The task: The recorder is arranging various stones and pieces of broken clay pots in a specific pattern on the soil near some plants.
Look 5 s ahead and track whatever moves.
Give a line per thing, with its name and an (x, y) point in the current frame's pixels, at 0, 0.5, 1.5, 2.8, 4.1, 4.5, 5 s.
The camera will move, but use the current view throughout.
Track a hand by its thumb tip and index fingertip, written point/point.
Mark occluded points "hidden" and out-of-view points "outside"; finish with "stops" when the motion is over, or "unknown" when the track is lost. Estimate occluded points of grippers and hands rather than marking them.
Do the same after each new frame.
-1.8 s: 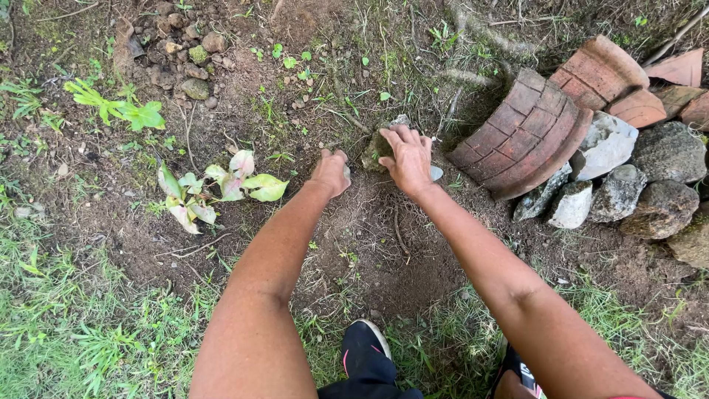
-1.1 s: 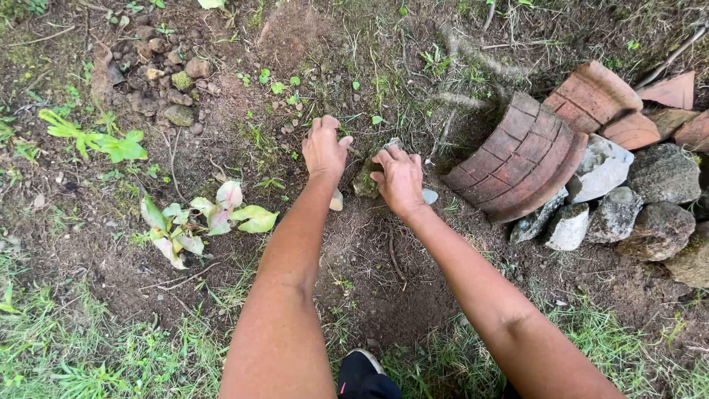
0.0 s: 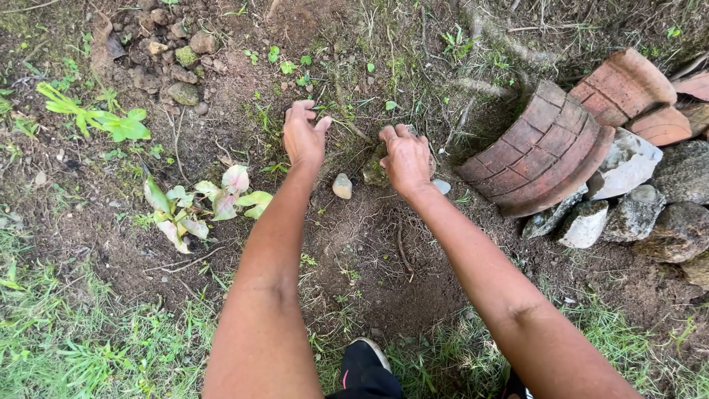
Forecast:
smooth cream oval stone: (342, 186) (346, 182) (344, 175) (362, 148) stops
small blue-gray pebble: (441, 186) (441, 186) (441, 186) hidden (436, 180) (406, 170) (401, 158)
left hand: (327, 121)/(312, 108) (352, 201)/(342, 166) (352, 188)/(338, 161) (370, 160)/(365, 133) (350, 168)/(353, 141) (328, 175)/(337, 150) (325, 178)/(336, 159)
right hand: (392, 158)/(384, 135) (384, 158)/(383, 130) (371, 164)/(373, 124) (411, 164)/(429, 130) (430, 188)/(441, 179) (405, 180)/(415, 165) (395, 191)/(396, 172)

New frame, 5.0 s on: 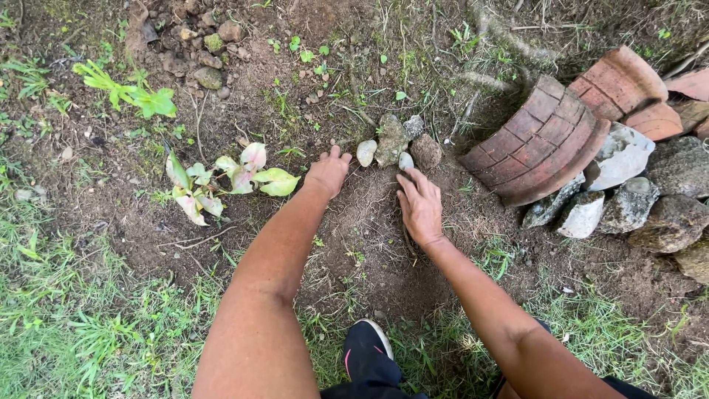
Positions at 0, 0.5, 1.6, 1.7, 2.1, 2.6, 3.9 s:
left hand: (332, 180)/(343, 162) (327, 181)/(339, 164) (333, 176)/(341, 156) (333, 176)/(341, 154) (334, 176)/(342, 156) (334, 176)/(342, 159) (349, 177)/(374, 147)
right hand: (399, 192)/(401, 173) (395, 200)/(398, 176) (396, 199)/(398, 175) (396, 200)/(398, 176) (396, 201)/(398, 177) (397, 203)/(400, 178) (402, 207)/(404, 183)

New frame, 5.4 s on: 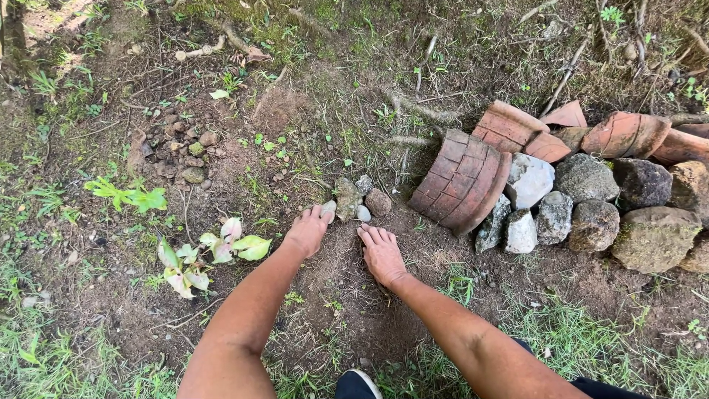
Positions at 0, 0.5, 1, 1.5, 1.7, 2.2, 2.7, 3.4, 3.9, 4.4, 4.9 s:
left hand: (311, 240)/(328, 214) (312, 241)/(330, 208) (310, 243)/(323, 220) (309, 240)/(325, 210) (308, 240)/(316, 227) (305, 239)/(322, 209) (303, 240)/(322, 211) stops

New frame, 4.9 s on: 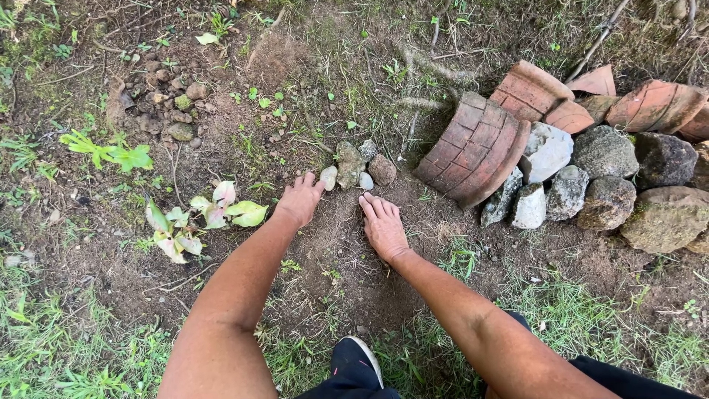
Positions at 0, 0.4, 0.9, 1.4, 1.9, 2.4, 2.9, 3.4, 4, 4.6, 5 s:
left hand: (303, 209)/(320, 183) (301, 208)/(318, 185) (301, 207)/(318, 183) (302, 211)/(325, 168) (301, 208)/(315, 185) (303, 207)/(313, 192) (301, 208)/(319, 178) (302, 209)/(318, 184) (301, 204)/(319, 174) (319, 205)/(322, 171) (306, 210)/(319, 186)

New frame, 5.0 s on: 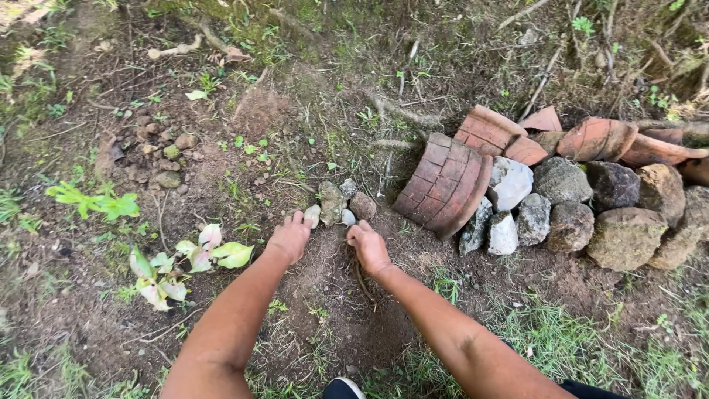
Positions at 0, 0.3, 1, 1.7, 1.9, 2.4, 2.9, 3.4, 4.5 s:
round brown rock: (362, 206) (362, 206) (362, 206) (362, 206) (362, 206) (362, 206) (362, 206) (377, 224) (367, 222)
left hand: (295, 246)/(307, 222) (296, 248)/(305, 225) (300, 249)/(309, 226) (304, 238)/(312, 219) (313, 225)/(328, 205) (315, 145)/(322, 109) (345, 219)/(345, 195) (330, 236)/(327, 215) (326, 221)/(322, 217)
right hand: (354, 240)/(350, 240) (351, 241)/(355, 240) (355, 237)/(356, 238) (348, 275)/(347, 280) (383, 226)/(367, 226) (417, 149)/(417, 143) (400, 197)/(394, 198) (376, 216)/(381, 203) (365, 233)/(361, 210)

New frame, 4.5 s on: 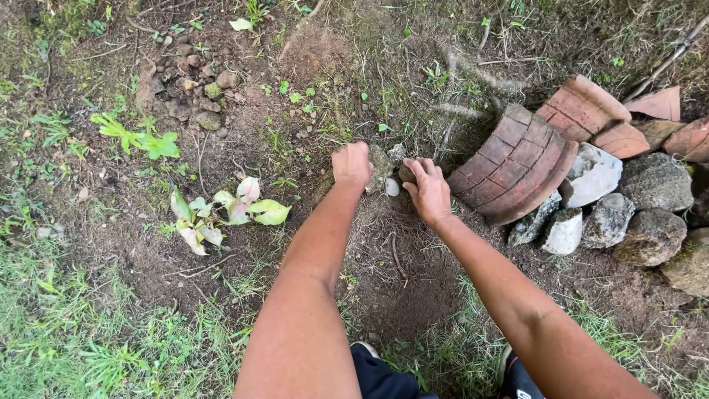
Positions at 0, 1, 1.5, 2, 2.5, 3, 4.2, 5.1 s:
left hand: (364, 166)/(361, 161) (350, 183)/(344, 165) (347, 189)/(347, 169) (349, 190)/(347, 168) (347, 181)/(344, 156) (354, 178)/(350, 157) (350, 183)/(352, 157) (358, 186)/(357, 162)

